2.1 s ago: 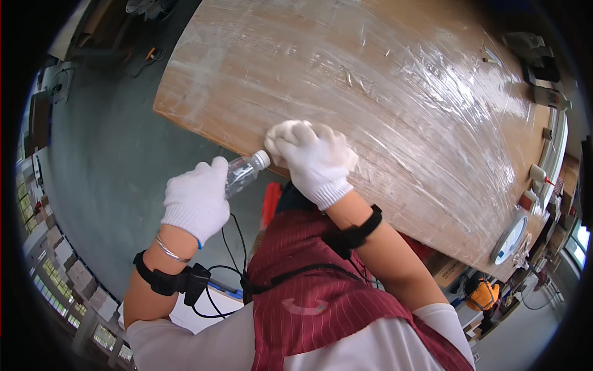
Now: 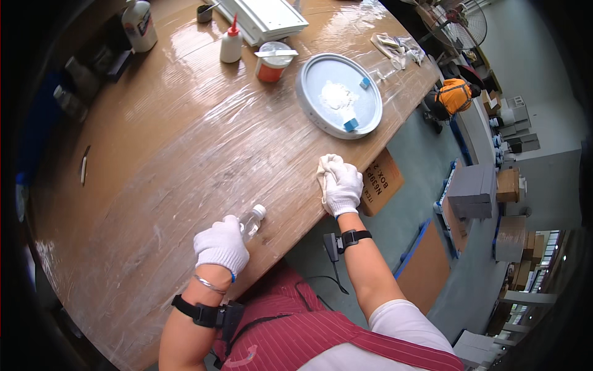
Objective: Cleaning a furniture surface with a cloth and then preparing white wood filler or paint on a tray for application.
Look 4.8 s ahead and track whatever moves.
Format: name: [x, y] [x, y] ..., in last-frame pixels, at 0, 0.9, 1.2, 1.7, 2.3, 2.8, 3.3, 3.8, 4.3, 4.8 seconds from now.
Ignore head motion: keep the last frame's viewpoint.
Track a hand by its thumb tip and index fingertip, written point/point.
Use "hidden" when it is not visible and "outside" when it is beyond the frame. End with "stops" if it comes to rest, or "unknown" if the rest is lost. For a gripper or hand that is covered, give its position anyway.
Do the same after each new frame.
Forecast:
clear plastic bottle with white cap: [250, 223] [208, 229] [168, 251] [168, 260] [272, 241] [251, 255] [229, 254] [238, 270] [271, 264] [298, 238]
off-white wiping cloth: [327, 176] [302, 166] [220, 214] [219, 234] [335, 176] [302, 219] [283, 238] [287, 228] [330, 175] [326, 172]
left hand: [234, 244]/[228, 232] [198, 245]/[190, 233] [160, 274]/[151, 261] [167, 286]/[151, 271] [257, 259]/[249, 245] [239, 272]/[229, 257] [220, 277]/[206, 261] [229, 290]/[214, 272] [271, 289]/[252, 272] [301, 262]/[279, 249]
right hand: [326, 173]/[328, 169] [297, 172]/[295, 172] [225, 220]/[221, 219] [219, 244]/[216, 245] [334, 179]/[334, 177] [305, 228]/[306, 227] [287, 247]/[288, 246] [291, 233]/[291, 230] [333, 165]/[334, 157] [329, 164]/[332, 154]

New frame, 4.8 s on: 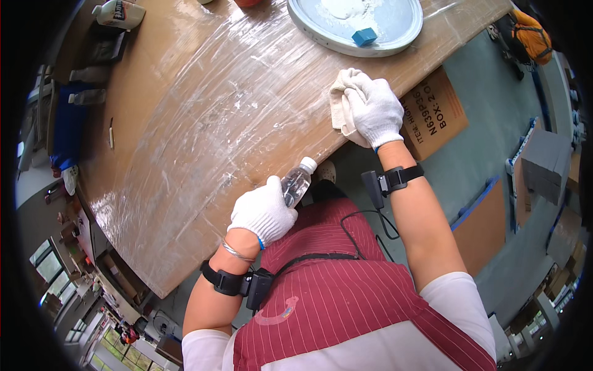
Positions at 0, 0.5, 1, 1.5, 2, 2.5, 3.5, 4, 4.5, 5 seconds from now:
clear plastic bottle with white cap: [296, 184] [248, 198] [228, 161] [215, 137] [209, 83] [292, 82] [241, 144] [222, 191] [202, 205] [178, 183]
off-white wiping cloth: [344, 102] [344, 99] [353, 101] [351, 100] [349, 102] [342, 104] [344, 100] [325, 152] [308, 149] [207, 194]
left hand: [293, 213]/[273, 194] [250, 226]/[229, 211] [222, 177]/[213, 173] [212, 145]/[211, 138] [210, 82]/[196, 96] [292, 86]/[274, 93] [229, 162]/[220, 153] [209, 210]/[204, 194] [192, 225]/[186, 211] [173, 201]/[168, 196]
right hand: [347, 91]/[353, 78] [345, 86]/[350, 73] [353, 83]/[362, 73] [353, 85]/[366, 77] [353, 88]/[366, 79] [347, 91]/[359, 80] [346, 82]/[358, 76] [336, 139]/[346, 142] [313, 131]/[326, 127] [209, 195]/[209, 190]

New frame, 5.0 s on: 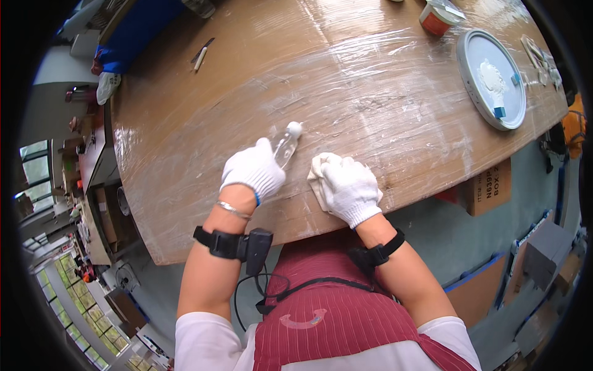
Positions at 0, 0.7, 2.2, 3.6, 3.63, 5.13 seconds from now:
clear plastic bottle with white cap: [285, 147] [236, 172] [167, 222] [143, 206] [140, 199] [159, 188]
off-white wiping cloth: [321, 176] [264, 158] [240, 115] [168, 151] [174, 141] [147, 118]
left hand: [271, 165]/[261, 157] [221, 189]/[216, 178] [170, 238]/[166, 234] [146, 219]/[143, 216] [143, 214]/[141, 212] [160, 203]/[156, 200]
right hand: [322, 177]/[325, 172] [262, 158]/[265, 152] [228, 97]/[233, 86] [164, 145]/[165, 145] [170, 138]/[170, 136] [146, 121]/[150, 117]

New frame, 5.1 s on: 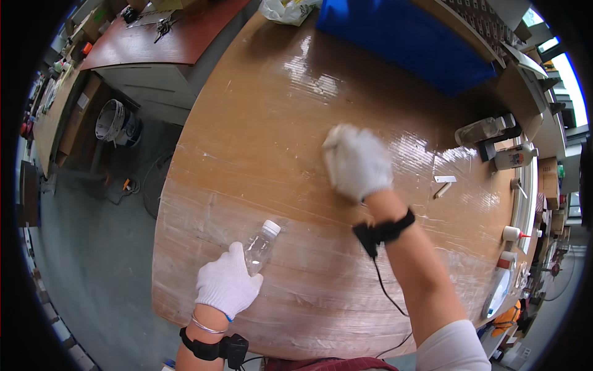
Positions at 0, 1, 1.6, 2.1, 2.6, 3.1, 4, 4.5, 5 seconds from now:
clear plastic bottle with white cap: [258, 249] [254, 254] [262, 251] [273, 224] [417, 204] [447, 242] [493, 278] [460, 266] [472, 257]
off-white wiping cloth: [335, 156] [320, 215] [351, 162] [353, 164] [445, 271] [442, 272] [455, 314] [471, 285] [445, 299]
left hand: [256, 279]/[235, 257] [250, 280]/[229, 262] [252, 279]/[231, 260] [254, 250]/[235, 229] [385, 214]/[375, 198] [411, 242]/[405, 226] [479, 271]/[474, 262] [430, 267]/[423, 248] [438, 250]/[437, 221]
right hand: [332, 159]/[337, 157] [326, 200]/[329, 198] [344, 161]/[345, 163] [355, 163]/[357, 158] [453, 267]/[459, 262] [446, 271]/[449, 269] [461, 312]/[464, 310] [477, 283]/[478, 281] [445, 298]/[446, 296]

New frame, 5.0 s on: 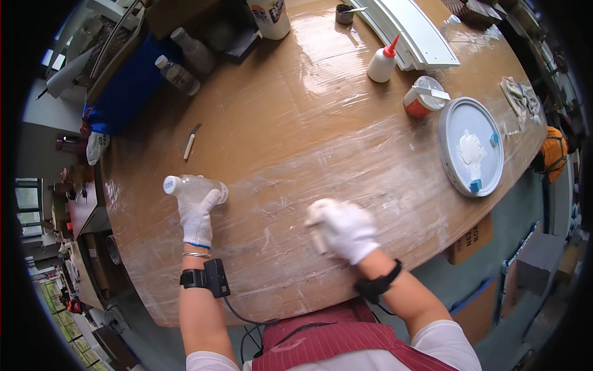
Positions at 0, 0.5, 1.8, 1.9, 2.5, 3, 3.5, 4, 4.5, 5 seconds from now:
off-white wiping cloth: [320, 225] [277, 215] [161, 246] [161, 246] [160, 247] [159, 246] [162, 246] [157, 247] [235, 216] [235, 219]
thin metal scraper blade: [192, 135] [192, 135] [211, 119] [213, 117] [202, 128] [194, 137] [174, 203] [343, 252] [408, 235] [409, 234]
left hand: [216, 194]/[191, 176] [227, 229]/[212, 218] [152, 241]/[143, 239] [152, 240]/[144, 239] [153, 241]/[143, 239] [152, 240]/[143, 238] [151, 239]/[142, 237] [146, 233]/[150, 236] [235, 215]/[234, 205] [235, 217]/[237, 210]
right hand: [323, 224]/[320, 221] [282, 215]/[285, 201] [207, 125]/[223, 122] [209, 125]/[224, 124] [220, 121]/[231, 115] [207, 144]/[214, 138] [186, 205]/[187, 201] [343, 259]/[347, 250] [402, 244]/[413, 235] [404, 243]/[412, 233]

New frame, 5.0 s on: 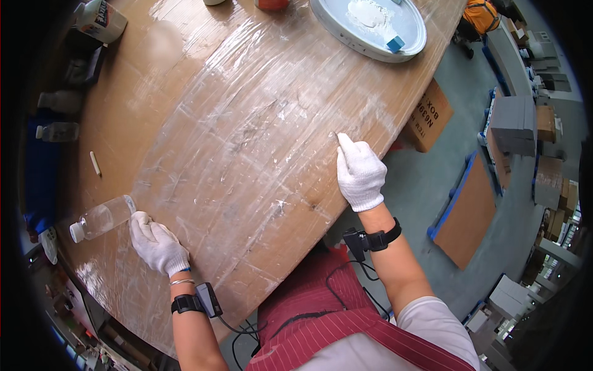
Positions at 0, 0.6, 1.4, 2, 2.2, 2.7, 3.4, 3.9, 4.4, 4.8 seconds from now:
thin metal scraper blade: [336, 137] [335, 140] [330, 145] [318, 123] [301, 129] [304, 126] [312, 119] [285, 129] [285, 123] [287, 124]
right hand: [340, 151]/[342, 134] [340, 156]/[340, 139] [338, 157]/[338, 142] [324, 141]/[323, 124] [312, 144]/[307, 126] [314, 142]/[308, 124] [318, 134]/[317, 117] [298, 144]/[290, 126] [294, 139]/[288, 123] [296, 139]/[291, 123]

